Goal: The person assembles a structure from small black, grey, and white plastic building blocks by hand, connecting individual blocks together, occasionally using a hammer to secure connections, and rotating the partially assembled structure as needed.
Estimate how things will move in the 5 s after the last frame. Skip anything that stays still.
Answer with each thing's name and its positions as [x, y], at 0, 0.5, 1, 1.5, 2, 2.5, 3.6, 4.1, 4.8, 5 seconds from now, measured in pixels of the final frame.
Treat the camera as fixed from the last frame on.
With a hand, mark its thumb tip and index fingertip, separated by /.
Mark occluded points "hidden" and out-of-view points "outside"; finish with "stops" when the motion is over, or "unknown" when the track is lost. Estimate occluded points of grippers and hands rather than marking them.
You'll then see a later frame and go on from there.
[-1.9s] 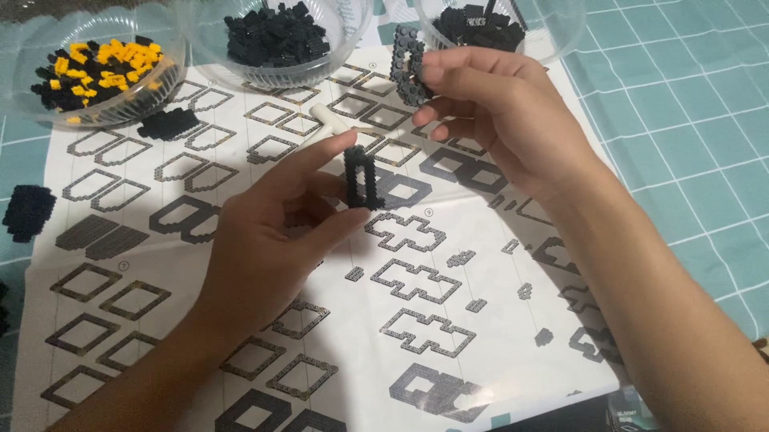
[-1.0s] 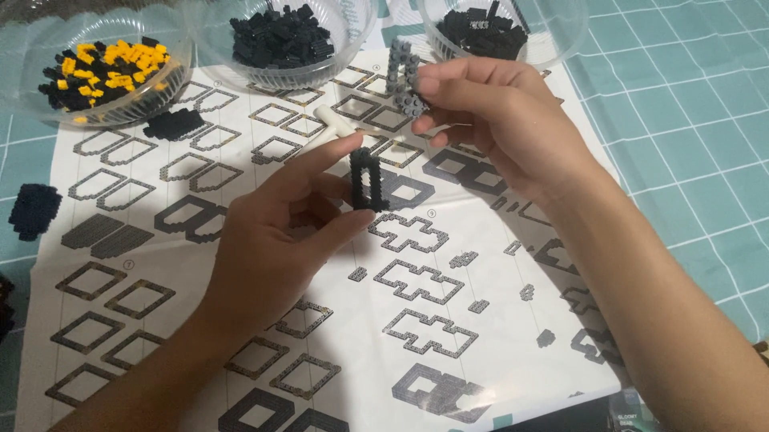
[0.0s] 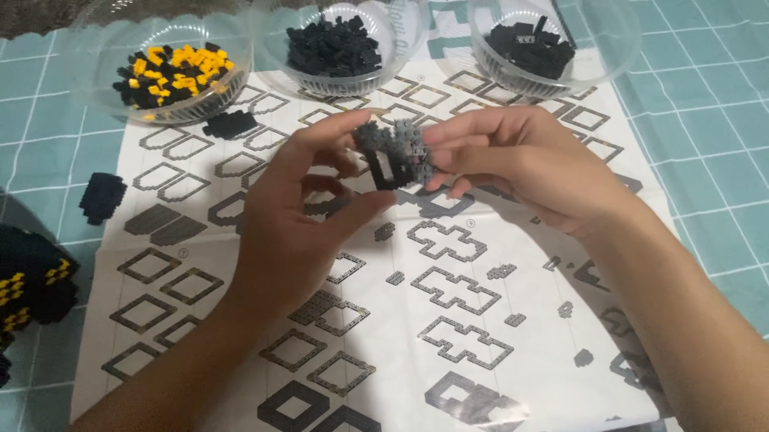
black rectangular block frame assembly: [382, 156] [390, 157] [401, 165] [400, 167] [400, 165] [395, 165] [392, 167] [403, 175] stops
dark studded flat block layer: [413, 151] [412, 158] [415, 165] [413, 166] [413, 165] [407, 165] [404, 167] hidden hidden hidden
left hand: [386, 197]/[363, 119] [387, 198]/[370, 121] [400, 206]/[387, 127] [401, 205]/[388, 130] [397, 200]/[387, 126] [395, 197]/[381, 126] [397, 201]/[383, 133] [414, 210]/[399, 139] stops
right hand: [439, 160]/[419, 150] [435, 169]/[411, 151] [429, 175]/[401, 161] [432, 177]/[406, 155] [435, 177]/[407, 151] [435, 182]/[405, 159] [425, 185]/[401, 163] [426, 185]/[414, 172] [427, 199]/[408, 178] [428, 197]/[410, 175]

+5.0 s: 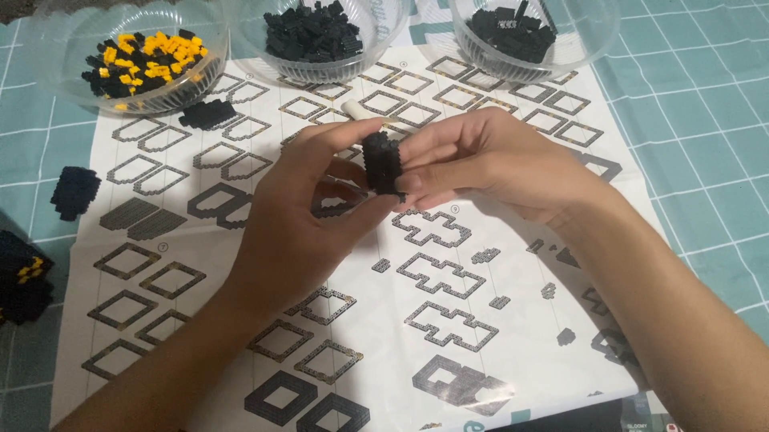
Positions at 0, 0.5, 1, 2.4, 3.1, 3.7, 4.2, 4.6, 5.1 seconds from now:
black rectangular block frame assembly: [382, 163] [377, 154] [373, 151] [394, 187] [397, 161] [398, 163] [403, 154] [398, 145] [398, 147]
small white plastic hammer: [356, 113] hidden hidden [347, 145] [389, 165] [365, 149] [348, 117] [356, 123] [376, 136]
left hand: [392, 201]/[381, 126] [382, 198]/[360, 115] [378, 194]/[356, 127] [304, 181]/[325, 137] [346, 180]/[364, 167] [331, 175]/[345, 154] [314, 151]/[331, 110] [327, 153]/[342, 99] [329, 195]/[359, 130]
right hand: [409, 189]/[391, 167] [405, 186]/[398, 142] [396, 189]/[380, 154] [423, 186]/[397, 172] [421, 184]/[410, 150] [419, 183]/[408, 144] [409, 199]/[407, 104] [416, 164]/[398, 130] [417, 166]/[398, 136]

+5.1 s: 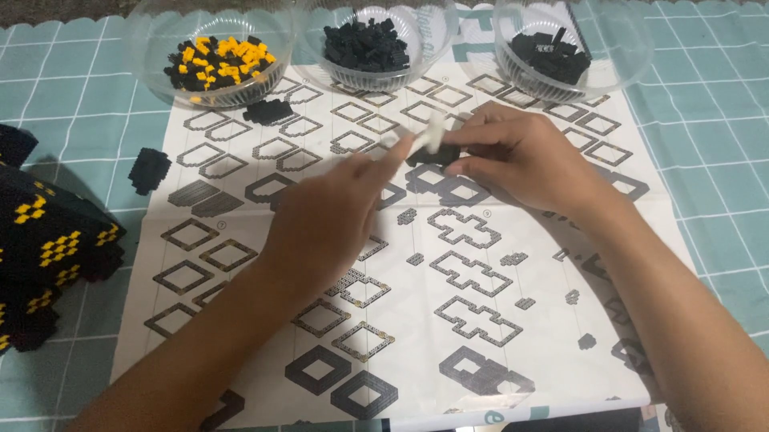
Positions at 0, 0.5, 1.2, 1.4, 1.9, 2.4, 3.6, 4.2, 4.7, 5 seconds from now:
black rectangular block frame assembly: [434, 154] [431, 144] [434, 148] [436, 155] [431, 155] [449, 209] [443, 158] [442, 163] [451, 168] [448, 173]
small white plastic hammer: [417, 142] [397, 99] [415, 129] [423, 139] [367, 127] [340, 141] stops
left hand: [365, 193]/[401, 134] [353, 146]/[374, 102] [373, 167]/[398, 121] [379, 168]/[408, 129] [332, 142]/[356, 116] [425, 208]/[421, 148] [414, 176]/[424, 146] [432, 191]/[430, 156] [433, 193]/[448, 162] [435, 195]/[447, 155]
right hand: [450, 173]/[434, 144] [448, 153]/[432, 140] [451, 163]/[446, 144] [447, 172]/[445, 148] [446, 176]/[432, 140] [443, 180]/[442, 190] [446, 199]/[434, 139] [451, 186]/[441, 158] [487, 140]/[471, 171] [485, 134]/[454, 131]

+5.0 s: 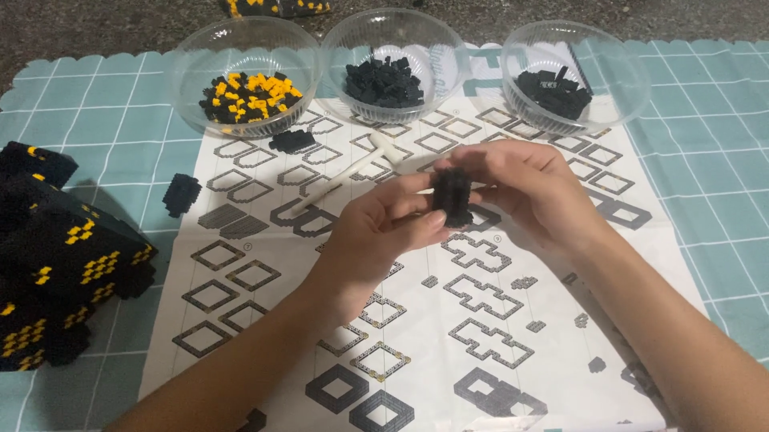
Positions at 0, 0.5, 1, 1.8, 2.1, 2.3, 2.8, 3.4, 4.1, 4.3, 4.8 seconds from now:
black rectangular block frame assembly: [452, 197] [454, 195] [445, 204] [453, 210] [452, 208] [451, 208] [458, 212] [446, 202] [456, 211] [457, 211] [451, 196]
left hand: [440, 217]/[451, 180] [442, 221]/[450, 201] [447, 238]/[447, 197] [443, 242]/[442, 198] [442, 241]/[438, 200] [440, 243]/[440, 201] [445, 247]/[446, 206] [446, 237]/[425, 185] [453, 243]/[441, 186] [454, 244]/[440, 185] [440, 224]/[429, 185]
right hand: [486, 162]/[458, 159] [474, 180]/[473, 159] [464, 194]/[452, 162] [465, 195]/[448, 165] [468, 196]/[450, 164] [469, 196]/[449, 166] [469, 201]/[450, 168] [480, 197]/[472, 188] [479, 215]/[470, 184] [478, 212]/[463, 177] [472, 198]/[453, 161]

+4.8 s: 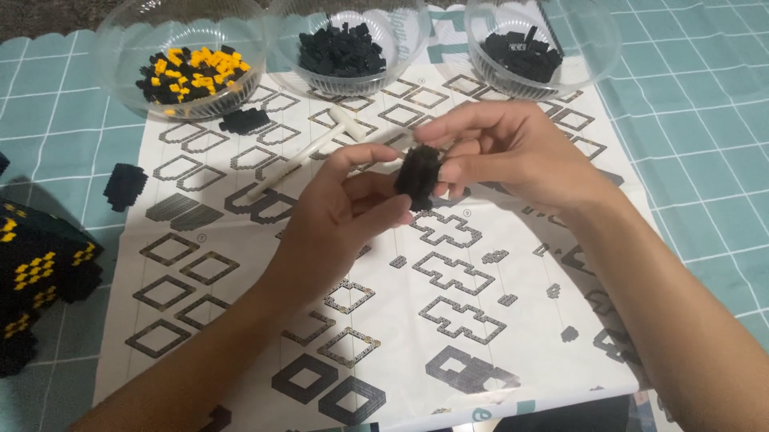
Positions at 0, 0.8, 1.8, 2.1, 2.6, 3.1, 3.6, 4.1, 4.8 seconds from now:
black rectangular block frame assembly: [418, 176] [415, 179] [410, 173] [412, 169] [429, 137] [429, 134] [432, 135] stops
small solid black block assembly: [244, 120] [244, 120] [244, 120] [244, 120] [244, 120] [244, 120] [244, 120] [244, 120] [262, 133]
left hand: [407, 207]/[395, 166] [420, 214]/[406, 173] [398, 210]/[402, 167] [394, 201]/[396, 157] [298, 116]/[312, 108] [286, 128]/[299, 125] [238, 119]/[258, 147] [265, 22]/[288, 33] [290, 129]/[279, 103]
right hand: [441, 177]/[418, 138] [438, 180]/[420, 157] [427, 163]/[411, 143] [433, 157]/[415, 140] [453, 131]/[440, 109] [452, 126]/[440, 104] [454, 126]/[442, 105] stops

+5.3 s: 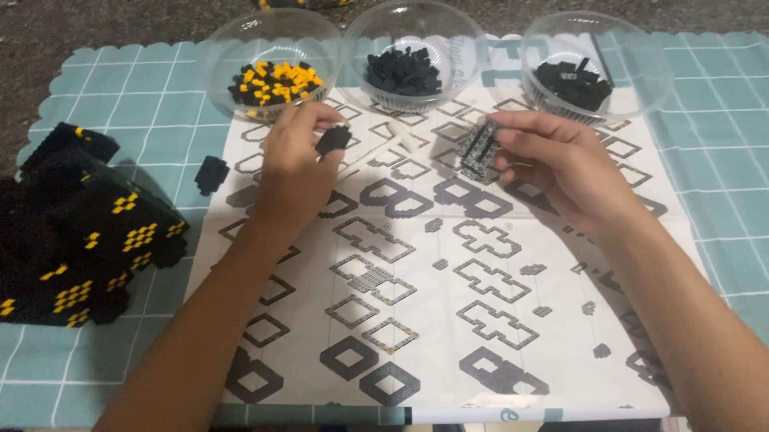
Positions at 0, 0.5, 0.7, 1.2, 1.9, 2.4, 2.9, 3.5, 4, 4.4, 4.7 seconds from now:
black rectangular block frame assembly: [479, 149] [493, 147] [493, 147] [489, 148] [478, 149] [481, 145] [487, 144] [469, 159] [437, 177] [425, 169] [430, 175]
small solid black block assembly: [333, 140] [376, 135] [407, 163] [415, 196] [436, 177] [444, 184] [446, 193] [446, 217] [442, 219] stops
left hand: [332, 154]/[340, 123] [386, 157]/[383, 113] [421, 189]/[421, 138] [438, 200]/[418, 173] [429, 199]/[434, 153] [430, 200]/[435, 171] [434, 211]/[439, 174] [439, 240]/[440, 200] [433, 202]/[441, 179] [421, 181]/[428, 148] [426, 184]/[434, 158]
right hand: [503, 143]/[489, 122] [508, 136]/[492, 123] [511, 137]/[491, 133] [499, 138]/[479, 134] [494, 147]/[478, 121] [499, 138]/[489, 123] [502, 132]/[493, 130] [485, 153]/[473, 135] [457, 185]/[446, 163] [460, 238]/[441, 201] [456, 233]/[441, 204]

